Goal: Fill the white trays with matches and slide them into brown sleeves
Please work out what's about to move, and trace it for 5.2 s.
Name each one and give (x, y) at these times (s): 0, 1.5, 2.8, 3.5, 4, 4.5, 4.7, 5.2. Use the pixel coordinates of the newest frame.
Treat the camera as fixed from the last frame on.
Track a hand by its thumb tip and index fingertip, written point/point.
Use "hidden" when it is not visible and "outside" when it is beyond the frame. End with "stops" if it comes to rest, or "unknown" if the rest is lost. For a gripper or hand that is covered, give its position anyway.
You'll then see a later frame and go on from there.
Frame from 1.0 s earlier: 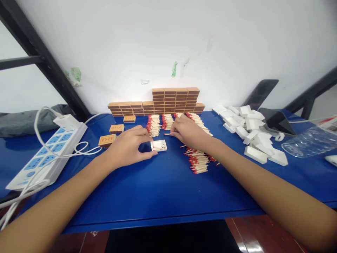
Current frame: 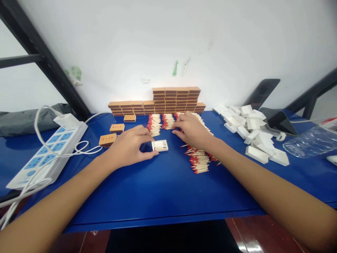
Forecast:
right hand: (174, 131)/(173, 130) (162, 139)/(162, 142) (158, 140)/(159, 143) (159, 137)/(156, 137) (159, 137)/(154, 136) (160, 137)/(161, 140) (160, 135)/(162, 139) (159, 137)/(159, 140)

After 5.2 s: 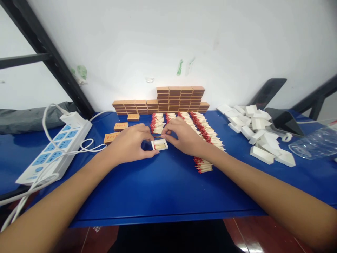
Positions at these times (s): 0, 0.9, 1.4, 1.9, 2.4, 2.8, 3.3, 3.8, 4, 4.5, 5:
red-tipped match: hidden hidden hidden hidden hidden (160, 137) (158, 144) hidden hidden hidden hidden
red-tipped match: hidden hidden hidden hidden hidden hidden hidden hidden (158, 134) (158, 137) (158, 142)
right hand: (162, 136)/(163, 139) (165, 135)/(167, 138) (164, 139)/(165, 142) (163, 140)/(165, 144) (163, 135)/(164, 137) (164, 135)/(166, 139) (163, 141)/(163, 145) (161, 135)/(160, 139) (163, 134)/(158, 134) (162, 136)/(162, 139) (161, 139)/(164, 141)

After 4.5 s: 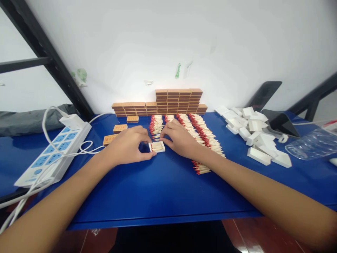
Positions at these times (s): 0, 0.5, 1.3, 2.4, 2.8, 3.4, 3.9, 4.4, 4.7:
red-tipped match: hidden hidden hidden (158, 138) (158, 139) (159, 142) (158, 146) hidden hidden
right hand: (161, 138)/(161, 141) (160, 140)/(163, 143) (162, 139)/(163, 141) (162, 137)/(160, 138) (162, 138)/(164, 140) (163, 139)/(166, 142) (161, 142)/(164, 148) (162, 137)/(161, 137) (161, 137)/(160, 137)

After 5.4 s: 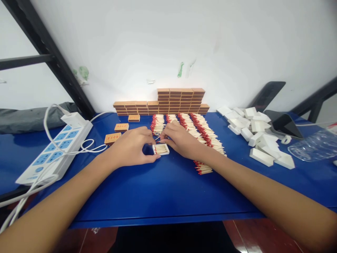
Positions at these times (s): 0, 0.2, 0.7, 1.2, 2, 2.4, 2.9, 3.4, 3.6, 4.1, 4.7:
red-tipped match: hidden hidden hidden (160, 138) (159, 140) (160, 140) (161, 142) (160, 146) hidden hidden hidden
right hand: (162, 138)/(164, 142) (162, 140)/(163, 141) (163, 140)/(165, 143) (165, 136)/(168, 138) (162, 140)/(159, 141) (163, 139)/(164, 142) (163, 140)/(165, 143) (161, 145)/(163, 147) (164, 139)/(166, 142) (168, 142)/(171, 144) (163, 139)/(166, 141)

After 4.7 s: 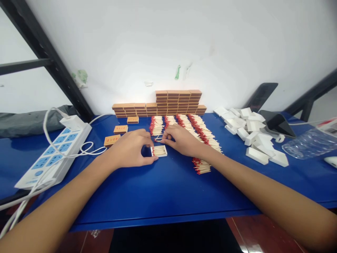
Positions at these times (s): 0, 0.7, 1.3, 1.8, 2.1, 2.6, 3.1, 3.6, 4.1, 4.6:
red-tipped match: (159, 141) (159, 149) hidden hidden hidden hidden hidden hidden hidden hidden
red-tipped match: hidden hidden hidden hidden (161, 138) (161, 138) (160, 139) (163, 142) (164, 142) (161, 146)
right hand: (162, 140)/(165, 143) (161, 147)/(162, 149) (158, 151)/(159, 153) (160, 148)/(162, 151) (171, 132)/(170, 134) (169, 135)/(169, 137) (161, 139)/(162, 139) (165, 137)/(168, 142) (166, 141)/(169, 142) (166, 144)/(170, 146)

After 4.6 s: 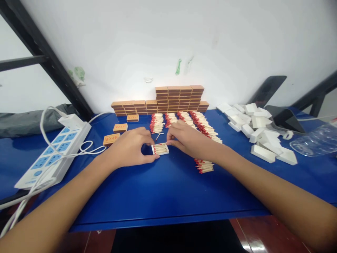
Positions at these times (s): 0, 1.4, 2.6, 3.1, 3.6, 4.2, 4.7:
red-tipped match: (158, 136) (157, 137) (159, 141) (158, 144) (159, 146) hidden hidden
right hand: (166, 142)/(170, 144) (162, 137)/(163, 139) (161, 138)/(163, 140) (163, 144)/(163, 146) (162, 144)/(163, 147) (161, 146)/(163, 148) (163, 137)/(158, 137)

